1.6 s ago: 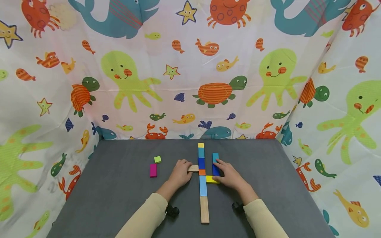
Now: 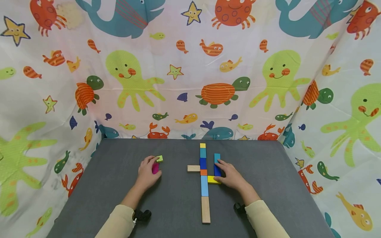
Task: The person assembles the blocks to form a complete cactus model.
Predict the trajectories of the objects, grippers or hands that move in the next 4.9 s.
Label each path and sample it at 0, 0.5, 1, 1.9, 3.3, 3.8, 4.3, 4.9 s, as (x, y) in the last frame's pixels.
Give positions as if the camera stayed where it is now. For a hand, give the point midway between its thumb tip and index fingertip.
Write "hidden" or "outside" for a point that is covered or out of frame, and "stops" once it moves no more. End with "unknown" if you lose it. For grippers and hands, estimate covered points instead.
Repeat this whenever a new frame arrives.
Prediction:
magenta rectangular block: (155, 169) (155, 169) (156, 170) (159, 167) (164, 166) (165, 165) (167, 164) (169, 164)
left hand: (162, 163) (157, 168) (158, 169) (162, 165) (167, 165) (168, 164) (170, 163) (172, 163)

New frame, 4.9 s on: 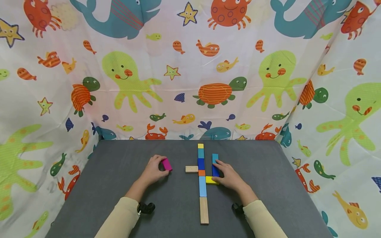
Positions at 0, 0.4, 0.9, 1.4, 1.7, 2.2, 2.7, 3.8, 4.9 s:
magenta rectangular block: (167, 165) (169, 164) (170, 164) (173, 162) (175, 162) (179, 160) (184, 159) (187, 160) (188, 160)
left hand: (170, 164) (171, 163) (173, 163) (176, 161) (178, 161) (182, 159) (186, 157) (189, 158) (177, 156)

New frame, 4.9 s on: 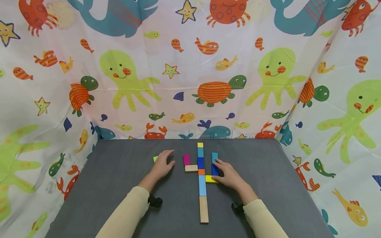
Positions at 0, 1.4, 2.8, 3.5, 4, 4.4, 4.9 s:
lime green cube: (156, 159) (157, 159) (165, 155) (174, 151) (182, 149) (185, 150) (186, 151)
left hand: (176, 155) (160, 156) (169, 154) (177, 151) (185, 149) (188, 149) (189, 150)

